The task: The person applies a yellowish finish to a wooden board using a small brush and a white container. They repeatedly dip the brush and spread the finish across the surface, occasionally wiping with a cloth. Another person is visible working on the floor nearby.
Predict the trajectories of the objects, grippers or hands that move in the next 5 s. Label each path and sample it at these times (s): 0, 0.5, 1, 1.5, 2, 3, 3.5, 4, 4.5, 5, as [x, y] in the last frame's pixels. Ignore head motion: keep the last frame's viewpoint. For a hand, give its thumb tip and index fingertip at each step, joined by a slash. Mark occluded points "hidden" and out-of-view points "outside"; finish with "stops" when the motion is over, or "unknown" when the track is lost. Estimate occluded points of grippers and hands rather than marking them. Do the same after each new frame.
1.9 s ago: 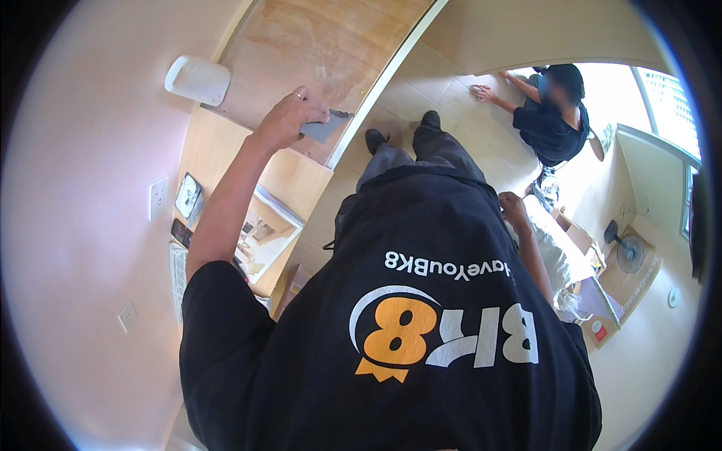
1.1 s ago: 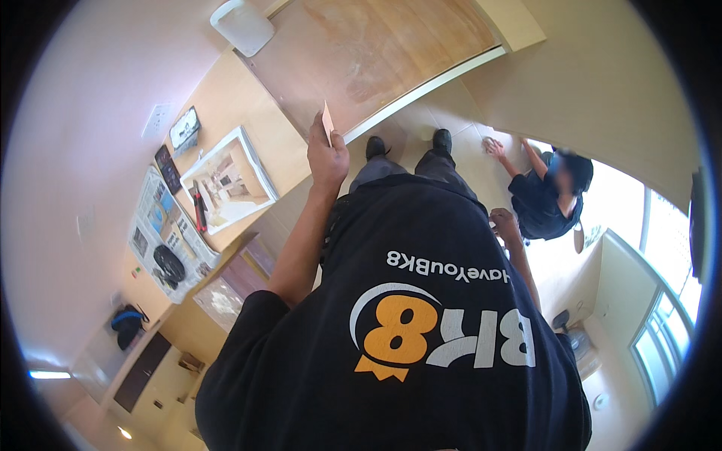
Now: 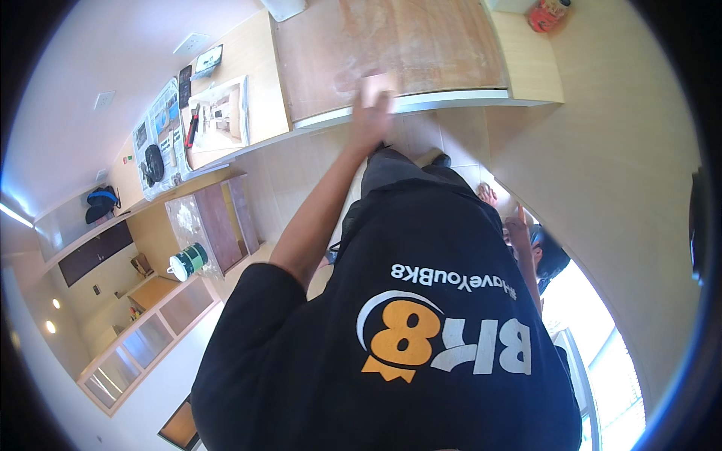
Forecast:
flat tan and gray spreader card: [378, 88] [299, 128] [280, 132] [258, 127] [258, 121] [309, 106] [434, 62] [351, 103] [323, 102] [311, 90]
left hand: [389, 98]/[384, 77] [305, 128]/[292, 114] [287, 132]/[278, 116] [263, 127]/[260, 110] [262, 121]/[261, 103] [319, 114]/[305, 92] [434, 74]/[420, 48] [361, 108]/[357, 104] [323, 105]/[319, 101] [316, 93]/[311, 90]
right hand: [507, 222]/[504, 221] [472, 174]/[469, 176] [375, 106]/[374, 106] [348, 124]/[347, 123] [350, 106]/[345, 102] [454, 133]/[456, 129] [503, 152]/[501, 150] [496, 144]/[493, 142] [503, 151]/[501, 150] [497, 159]/[495, 158]

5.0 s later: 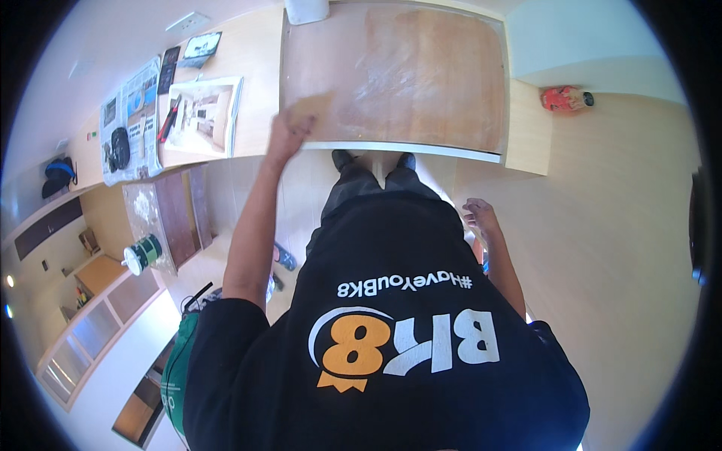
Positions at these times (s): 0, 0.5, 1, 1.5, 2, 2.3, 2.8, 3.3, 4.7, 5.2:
flat tan and gray spreader card: [309, 109] [275, 73] [277, 75] [325, 118] [311, 119] [298, 113] [307, 110] [311, 109] [301, 100] [291, 81]
white plastic container: [307, 10] [307, 10] [307, 10] [307, 10] [313, 1] outside outside outside [372, 18] [382, 6]
left hand: [314, 116]/[308, 108] [284, 78]/[281, 77] [288, 76]/[285, 79] [327, 118]/[321, 115] [309, 124]/[306, 115] [296, 118]/[296, 110] [307, 117]/[304, 108] [311, 116]/[305, 105] [302, 102]/[301, 96] [293, 83]/[293, 78]
right hand: [468, 204]/[466, 201] [465, 215]/[463, 213] [471, 194]/[467, 195] [330, 10]/outside outside outside outside outside outside outside

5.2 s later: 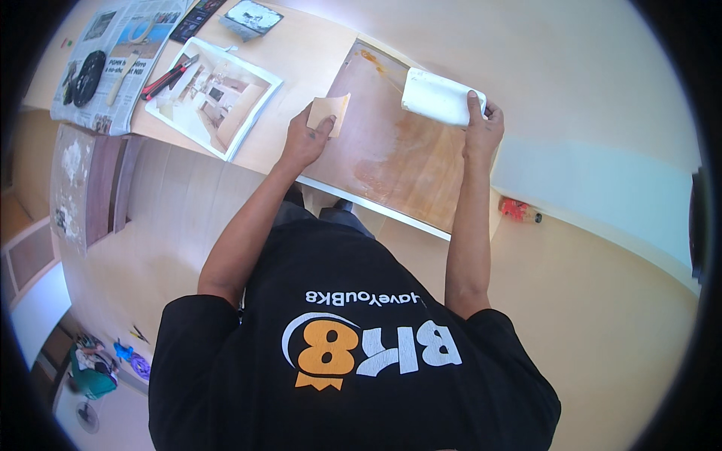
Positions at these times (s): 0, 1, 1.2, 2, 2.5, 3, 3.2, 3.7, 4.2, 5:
flat tan and gray spreader card: [329, 114] [382, 69] [387, 67] [408, 68] [403, 56] [398, 56] [400, 60] [396, 71] [364, 81] [375, 82]
white plastic container: [443, 98] [464, 92] [464, 91] [464, 86] [465, 86] [464, 85] [464, 85] [459, 85] [454, 84] [448, 109]
left hand: [333, 119]/[329, 111] [374, 70]/[390, 60] [372, 66]/[394, 58] [391, 64]/[411, 59] [401, 58]/[399, 47] [402, 65]/[393, 55] [402, 68]/[399, 65] [395, 78]/[393, 68] [358, 87]/[359, 76] [371, 89]/[369, 82]
right hand: [473, 94]/[481, 101] [496, 86]/[486, 94] [493, 82]/[486, 92] [488, 77]/[484, 87] [491, 75]/[485, 84] [495, 69]/[487, 80] [494, 66]/[487, 78] [491, 64]/[482, 76] [489, 68]/[486, 74] [479, 104]/[479, 113]

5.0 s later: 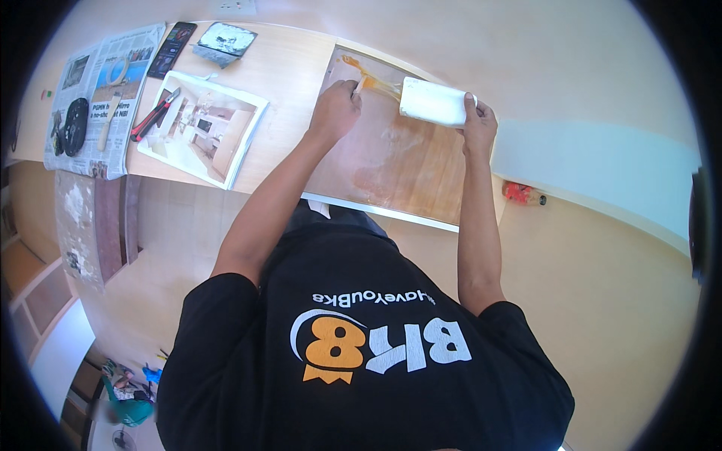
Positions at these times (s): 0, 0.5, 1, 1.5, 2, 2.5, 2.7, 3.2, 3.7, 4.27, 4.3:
flat tan and gray spreader card: [360, 87] [368, 127] [347, 107] [387, 109] [341, 145] [342, 144] [341, 162] [333, 153] [336, 145] [325, 139] [322, 139]
white plastic container: [438, 104] [435, 106] [439, 111] [434, 118] [498, 99] [500, 119] [488, 163] [489, 194] [501, 165] [430, 67] [426, 67]
left hand: [357, 95]/[354, 88] [358, 134]/[362, 122] [347, 121]/[343, 109] [389, 117]/[385, 110] [338, 155]/[336, 142] [330, 158]/[334, 143] [326, 174]/[336, 160] [326, 164]/[334, 151] [332, 155]/[334, 143] [326, 152]/[322, 140] [325, 149]/[320, 139]
right hand: [469, 94]/[470, 102] [463, 96]/[466, 104] [468, 101]/[468, 106] [468, 109]/[463, 114] [542, 99]/[532, 98] [540, 135]/[527, 131] [515, 183]/[504, 176] [508, 211]/[500, 206] [523, 170]/[528, 174] [439, 61]/[446, 51] [435, 59]/[442, 49]

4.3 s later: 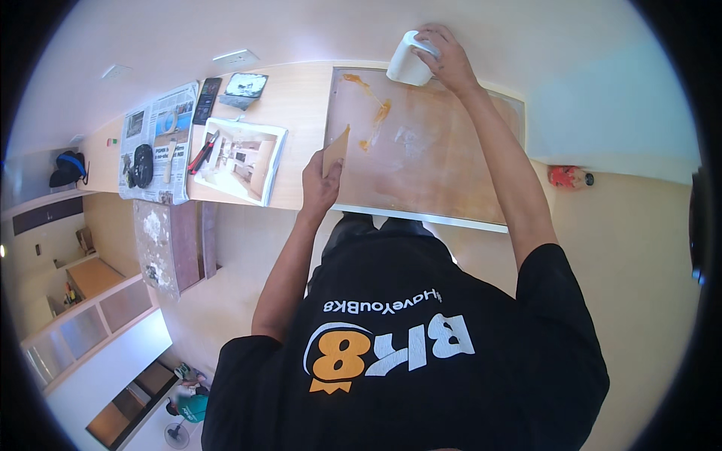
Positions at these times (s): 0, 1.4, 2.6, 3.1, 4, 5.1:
flat tan and gray spreader card: [336, 150] [348, 86] [344, 92] [349, 89] [346, 86] [344, 81]
white plastic container: [413, 59] [527, 164] [533, 165] stops
left hand: [339, 158]/[335, 150] [348, 98]/[346, 84] [344, 105]/[339, 90] [350, 101]/[345, 83] [347, 95]/[340, 80] [345, 90]/[340, 82]
right hand: [418, 49]/[422, 37] [551, 154]/[556, 148] [556, 155]/[561, 148] stops

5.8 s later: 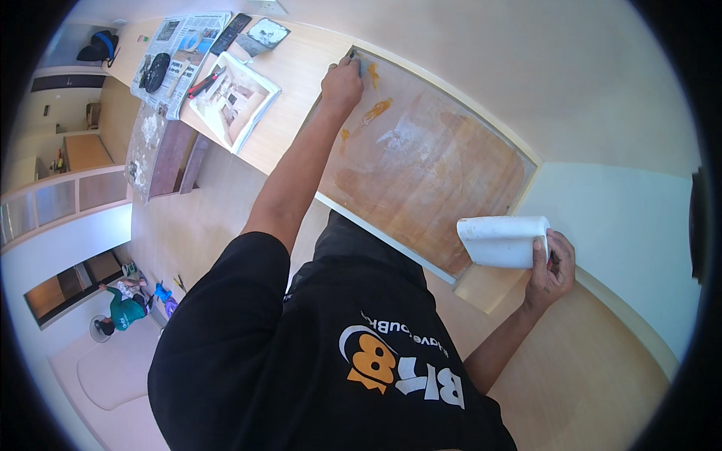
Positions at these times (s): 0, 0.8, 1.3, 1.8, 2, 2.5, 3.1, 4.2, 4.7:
flat tan and gray spreader card: [355, 65] [359, 63] [370, 68] [380, 73] [384, 76] [405, 87] [438, 105] [346, 80] [350, 75]
left hand: [351, 75]/[355, 62] [361, 72]/[360, 67] [365, 77]/[368, 74] [375, 82]/[379, 75] [380, 86]/[384, 81] [405, 96]/[405, 93] [438, 119]/[435, 115] [347, 87]/[348, 71] [350, 81]/[357, 69]

